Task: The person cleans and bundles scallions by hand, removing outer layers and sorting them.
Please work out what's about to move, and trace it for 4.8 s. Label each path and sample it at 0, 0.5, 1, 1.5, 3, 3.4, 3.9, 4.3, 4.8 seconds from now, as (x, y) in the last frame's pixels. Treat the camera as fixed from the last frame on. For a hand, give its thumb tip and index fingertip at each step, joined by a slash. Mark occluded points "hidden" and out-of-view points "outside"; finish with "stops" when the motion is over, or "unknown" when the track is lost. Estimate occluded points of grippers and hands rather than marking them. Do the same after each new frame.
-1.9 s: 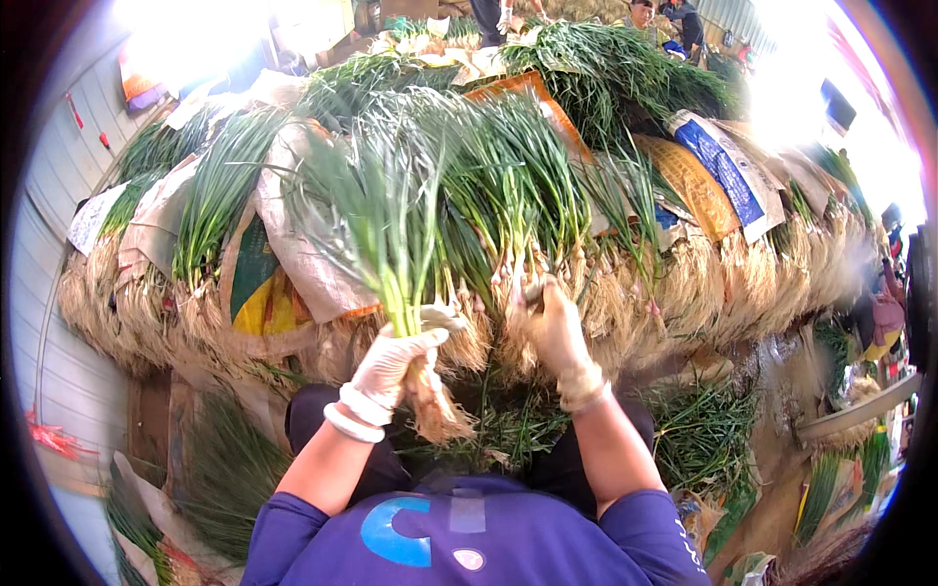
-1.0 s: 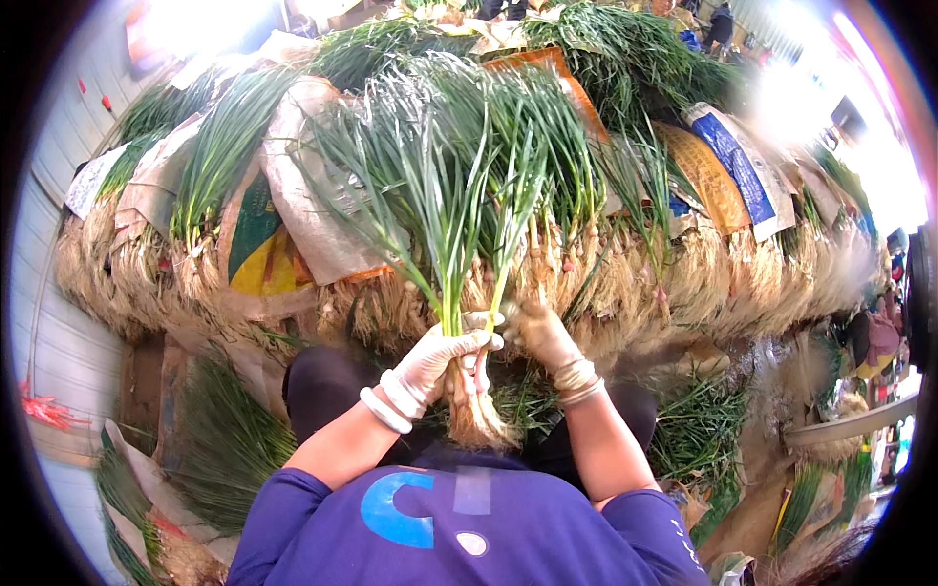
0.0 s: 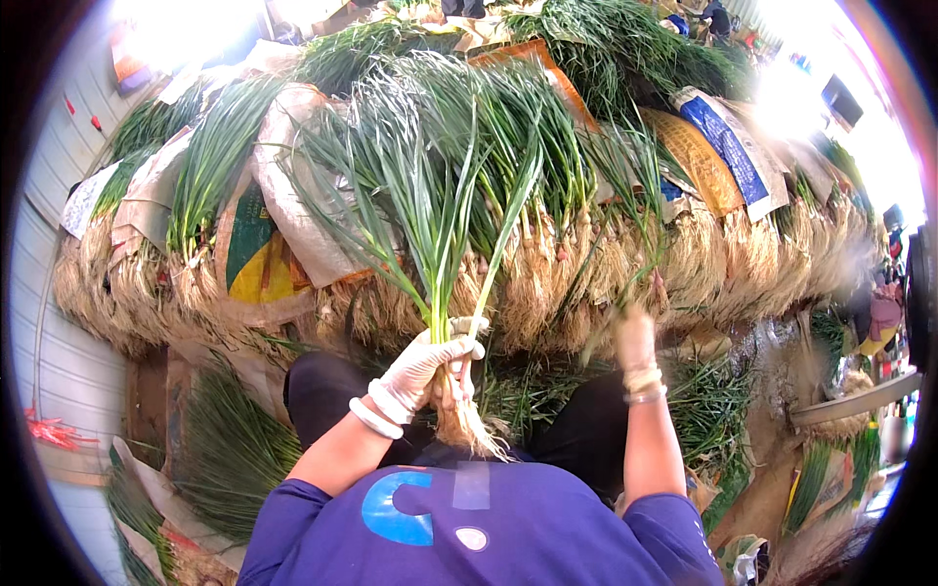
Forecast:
bunch of scallions: (435, 278) (394, 238) (441, 276) (440, 279) (428, 286) (413, 268) (430, 286) (442, 281) (314, 276)
left hand: (468, 340)/(479, 328) (443, 307)/(448, 280) (489, 336)/(489, 327) (482, 336)/(483, 324) (441, 350)/(459, 356) (440, 335)/(447, 320) (471, 351)/(467, 339) (476, 347)/(484, 328) (334, 318)/(370, 276)
right hand: (610, 311)/(613, 314) (525, 277)/(530, 273) (496, 291)/(508, 286) (517, 297)/(512, 301) (492, 406)/(496, 406) (509, 239)/(518, 235) (560, 280)/(562, 282) (474, 301)/(469, 288) (517, 250)/(521, 224)

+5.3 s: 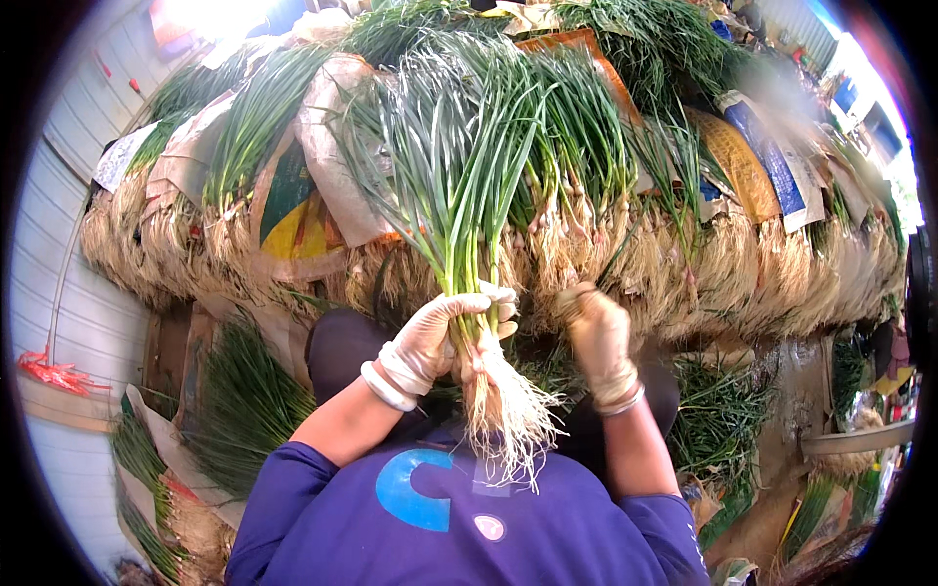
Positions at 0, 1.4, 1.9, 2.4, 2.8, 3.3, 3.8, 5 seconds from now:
bunch of scallions: (457, 252) (258, 201) (455, 251) (451, 256) (452, 261) (404, 266) (266, 194) (464, 234)
left hand: (484, 303)/(498, 294) (269, 280)/(319, 196) (500, 313)/(496, 304) (490, 318)/(489, 313) (487, 326)/(491, 316) (423, 331)/(449, 321) (274, 218)/(315, 161) (508, 281)/(498, 277)
right hand: (560, 308)/(563, 300) (570, 164)/(571, 160) (505, 279)/(509, 271) (538, 249)/(531, 245) (720, 298)/(729, 291) (563, 178)/(576, 192) (691, 309)/(696, 307) (540, 234)/(537, 238)

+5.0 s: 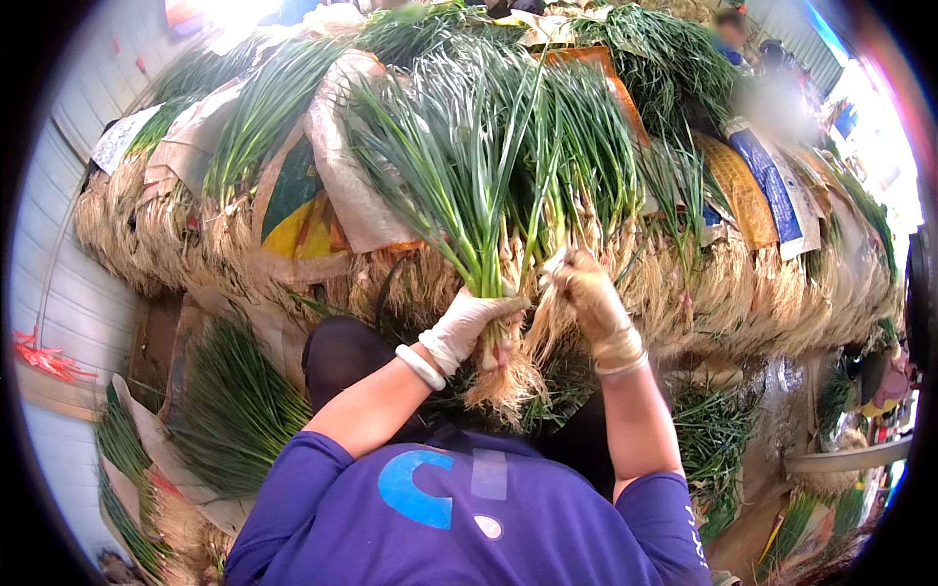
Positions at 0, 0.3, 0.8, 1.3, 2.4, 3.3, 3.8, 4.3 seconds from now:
bunch of scallions: (481, 249) (472, 261) (467, 250) (467, 264) (378, 204) (485, 255) (486, 261) (419, 244)
left hand: (521, 300)/(512, 295) (516, 319)/(506, 307) (505, 307)/(504, 298) (491, 334)/(490, 331) (414, 240)/(425, 229) (525, 317)/(531, 313) (522, 328)/(514, 317) (471, 291)/(469, 279)
right hand: (556, 255)/(552, 258) (565, 235)/(569, 234) (567, 250)/(564, 254) (567, 241)/(586, 216) (626, 261)/(630, 266) (567, 294)/(570, 292) (533, 295)/(527, 292) (697, 245)/(695, 238)

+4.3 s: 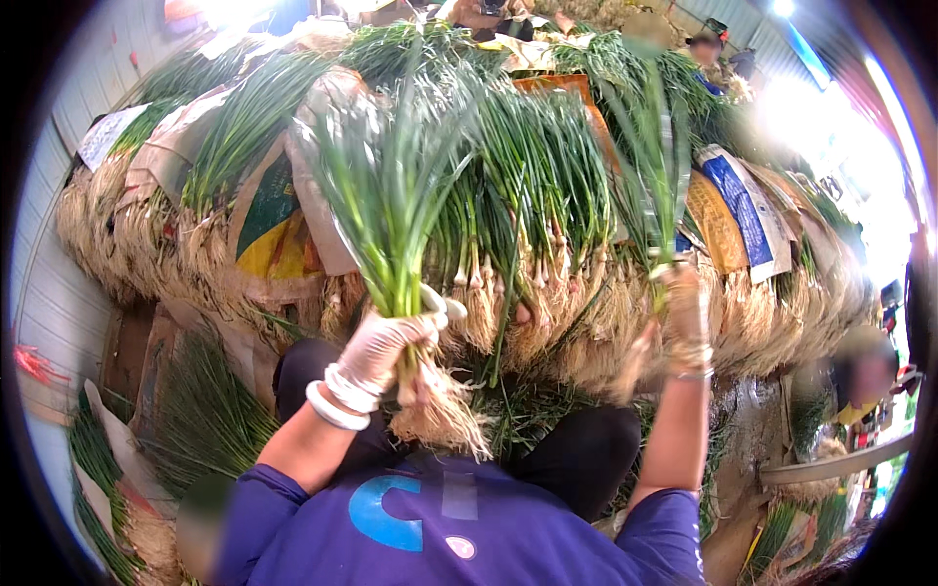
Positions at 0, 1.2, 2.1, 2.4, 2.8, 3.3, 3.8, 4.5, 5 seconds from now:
bunch of scallions: (393, 271) (418, 287) (400, 296) (401, 297) (408, 299) (424, 277) (445, 271) (379, 243) (383, 268)
left hand: (442, 318)/(440, 306) (458, 342)/(455, 338) (434, 338)/(438, 332) (432, 342)/(440, 331) (433, 344)/(452, 334) (439, 332)/(463, 311) (451, 285)/(495, 287) (427, 282)/(435, 277) (420, 323)/(431, 313)
right hand: (666, 272)/(664, 265) (486, 302)/(486, 303) (467, 296)/(460, 306) (451, 312)/(440, 312) (478, 348)/(464, 359) (478, 391)/(479, 359) (459, 385)/(469, 368) (509, 308)/(512, 287) (543, 221)/(545, 223)

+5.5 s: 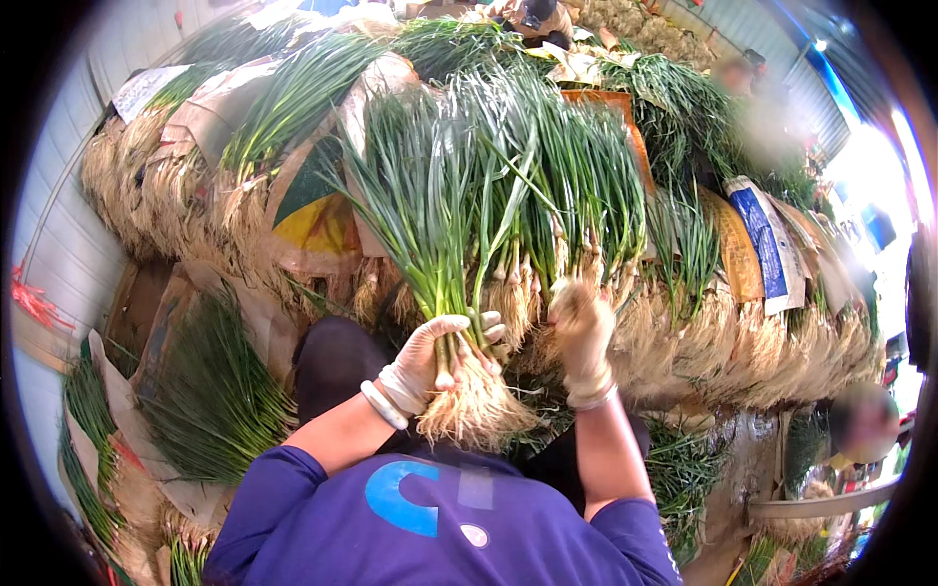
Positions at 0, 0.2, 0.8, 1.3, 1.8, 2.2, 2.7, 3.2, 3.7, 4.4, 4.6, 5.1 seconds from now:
bunch of scallions: (440, 271) (427, 273) (469, 266) (453, 280) (380, 242) (415, 235) (452, 255) (463, 264) (471, 289) (464, 291) (470, 290) (433, 246)
left hand: (465, 318)/(496, 315) (437, 325)/(469, 308) (502, 326)/(506, 317) (487, 335)/(485, 320) (392, 301)/(426, 263) (449, 294)/(454, 274) (485, 308)/(486, 295) (495, 327)/(500, 317) (501, 344)/(512, 335) (495, 350)/(505, 342) (502, 351)/(514, 344) (461, 307)/(468, 291)
right hand: (560, 290)/(558, 290) (594, 243)/(606, 243) (512, 363)/(523, 344) (545, 319)/(539, 305) (607, 283)/(608, 281) (606, 262)/(611, 264) (581, 263)/(590, 265) (597, 285)/(600, 283) (570, 325)/(578, 313) (511, 359)/(507, 356) (524, 358)/(520, 352) (753, 316)/(753, 307)

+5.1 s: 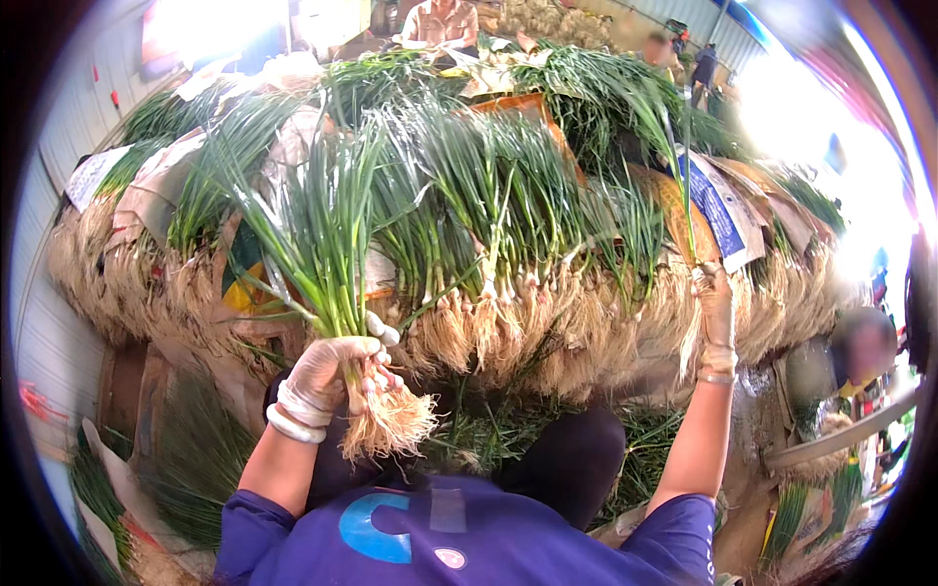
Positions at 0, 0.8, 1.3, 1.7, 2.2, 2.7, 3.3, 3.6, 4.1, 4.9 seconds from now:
bunch of scallions: (337, 293) (384, 307) (379, 308) (384, 312) (403, 326) (396, 320) (354, 308) (335, 308) (362, 317) (386, 336)
left hand: (373, 344)/(379, 327) (408, 357)/(433, 348) (401, 373)/(418, 366) (411, 377)/(430, 371) (441, 392)/(447, 388) (434, 384)/(440, 375) (389, 357)/(405, 346) (365, 353)/(377, 335) (404, 366)/(411, 360) (423, 388)/(436, 383)
right hand: (691, 276)/(689, 267) (475, 388)/(475, 366) (411, 317)/(401, 309) (452, 309)/(451, 307) (444, 323)/(448, 318) (535, 281)/(526, 280) (537, 301)/(540, 297) (525, 246)/(525, 251) (497, 282)/(495, 286) (443, 325)/(438, 320)

